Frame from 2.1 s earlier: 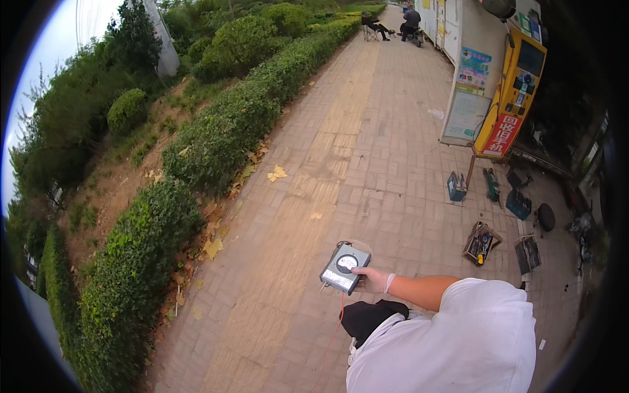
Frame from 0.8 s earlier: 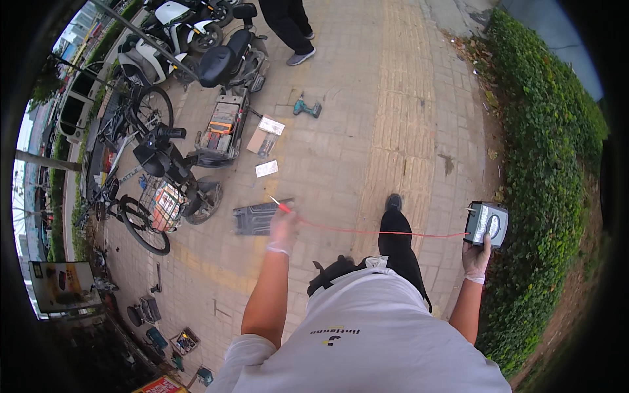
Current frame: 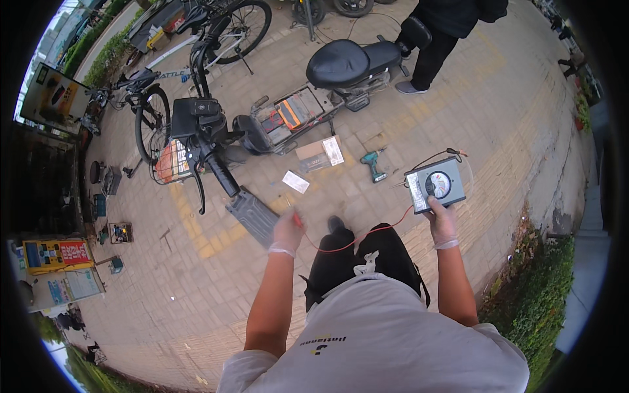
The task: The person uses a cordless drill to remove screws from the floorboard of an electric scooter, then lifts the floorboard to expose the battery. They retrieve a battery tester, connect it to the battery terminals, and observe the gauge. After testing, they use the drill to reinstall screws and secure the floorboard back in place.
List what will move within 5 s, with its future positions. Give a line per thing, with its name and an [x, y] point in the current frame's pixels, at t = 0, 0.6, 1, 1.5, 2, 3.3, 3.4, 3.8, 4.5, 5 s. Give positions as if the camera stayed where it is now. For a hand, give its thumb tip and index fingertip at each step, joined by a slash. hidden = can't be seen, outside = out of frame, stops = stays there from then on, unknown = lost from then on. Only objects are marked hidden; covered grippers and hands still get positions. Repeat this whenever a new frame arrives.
grey analog battery tester with red probe lead: [435, 185] [328, 112] [304, 120] [309, 132] [312, 98] [316, 91] stops
left hand: [293, 213]/[297, 210] [297, 180]/[290, 176] [305, 169]/[301, 163] [296, 149]/[293, 149] [291, 124]/[292, 123] [314, 125]/[311, 122] [315, 126]/[313, 123] [312, 125]/[311, 121] [310, 124]/[310, 122] [308, 121]/[309, 120]
right hand: [431, 199]/[435, 188] [341, 122]/[330, 106] [317, 127]/[306, 109] [319, 136]/[313, 122] [314, 107]/[314, 96] [317, 99]/[322, 85] [317, 98]/[320, 87] stops

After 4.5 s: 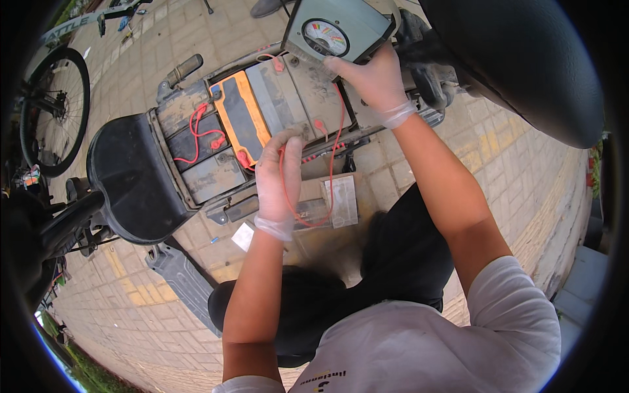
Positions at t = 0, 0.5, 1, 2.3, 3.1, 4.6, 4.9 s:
grey analog battery tester with red probe lead: [334, 30] [333, 29] [333, 31] [337, 27] [341, 45] [339, 55] [334, 76]
left hand: [295, 140]/[296, 130] [290, 130]/[294, 123] [311, 131]/[312, 126] [335, 131]/[330, 125] [330, 135]/[326, 127] [255, 117]/[260, 111] [252, 113]/[259, 108]
right hand: [329, 63]/[341, 39] [326, 60]/[341, 27] [327, 63]/[339, 33] [330, 60]/[343, 29] [347, 73]/[368, 33] [343, 92]/[359, 48] [342, 109]/[357, 58]

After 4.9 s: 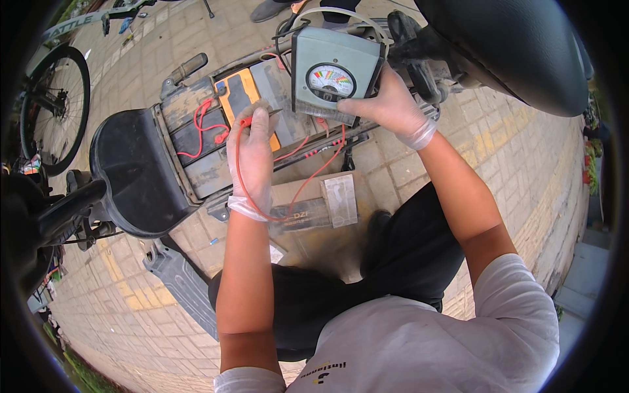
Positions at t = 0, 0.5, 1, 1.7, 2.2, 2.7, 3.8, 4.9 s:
grey analog battery tester with red probe lead: [335, 73] [354, 89] [356, 82] [351, 81] [353, 83] [268, 49] [246, 45] [258, 24]
left hand: [257, 106]/[263, 103] [249, 63]/[258, 62] [270, 52]/[275, 55] [285, 48]/[281, 54] [276, 41]/[271, 42] [221, 160]/[224, 149] [246, 151]/[244, 146] [242, 147]/[241, 143]
right hand: [343, 103]/[356, 56] [352, 123]/[355, 93] [353, 116]/[357, 79] [351, 113]/[358, 76] [350, 115]/[357, 75] [269, 85]/[285, 46] [248, 80]/[273, 40] [259, 65]/[283, 20]

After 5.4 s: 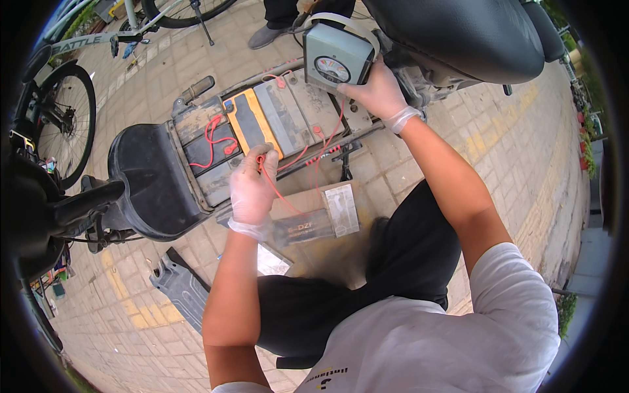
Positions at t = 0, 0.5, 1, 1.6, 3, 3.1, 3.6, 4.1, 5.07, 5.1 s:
grey analog battery tester with red probe lead: [337, 59] [313, 81] [187, 290] [215, 330] hidden hidden hidden [212, 331] stops
teal cordless drill: hidden hidden hidden hidden [432, 208] [443, 200] [452, 141] [401, 129] [353, 113] [352, 111]
left hand: [274, 154]/[268, 150] [247, 150]/[233, 136] [192, 310]/[162, 279] [212, 329]/[216, 326] [324, 143]/[318, 136] [325, 137]/[315, 132] [309, 125]/[310, 121] [307, 124]/[313, 124] [316, 128]/[313, 126] [315, 128]/[313, 126]
right hand: [342, 89]/[364, 53] [324, 113]/[318, 89] [289, 222]/[259, 182] [374, 167]/[360, 140] [417, 216]/[426, 213] [429, 207]/[433, 202] [449, 168]/[441, 135] [393, 147]/[393, 129] [355, 138]/[340, 118] [355, 137]/[341, 119]

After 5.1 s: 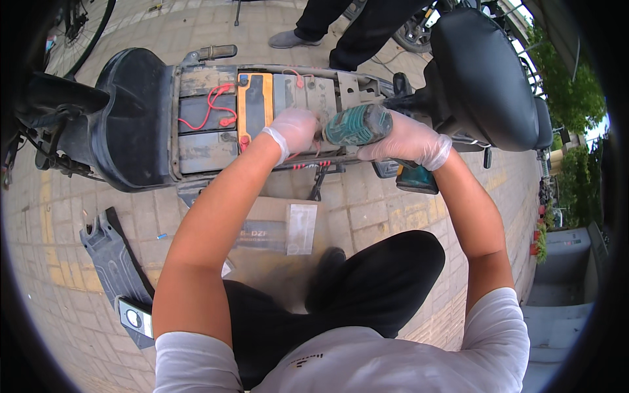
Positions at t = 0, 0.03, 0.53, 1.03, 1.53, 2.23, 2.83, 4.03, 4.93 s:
left hand: [311, 139]/[309, 136] [310, 138]/[308, 136] [312, 139]/[312, 132] [352, 148]/[349, 123] [352, 150]/[347, 118] [350, 150]/[349, 124] [355, 146]/[344, 117] stops
right hand: [361, 154]/[350, 133] [362, 154]/[350, 134] [365, 153]/[355, 139] [367, 153]/[359, 139] [368, 154]/[361, 140] [367, 155]/[360, 141] [365, 154]/[360, 142] [367, 157]/[362, 143] [367, 155]/[365, 146]

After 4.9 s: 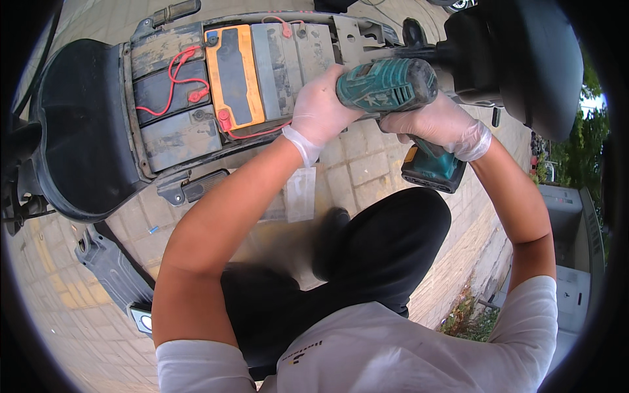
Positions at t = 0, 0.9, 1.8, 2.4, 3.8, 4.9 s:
teal cordless drill: [393, 96] [395, 97] [405, 109] [401, 93] [438, 152] [444, 151]
left hand: [367, 106]/[350, 75] [370, 107]/[353, 76] [306, 94]/[307, 89] [331, 103]/[329, 86] [334, 129]/[339, 104] [339, 122]/[339, 96]
right hand: [384, 124]/[380, 112] [384, 126]/[379, 111] [389, 134]/[380, 115] [392, 121]/[384, 106] [433, 185]/[416, 144] [442, 184]/[415, 147]

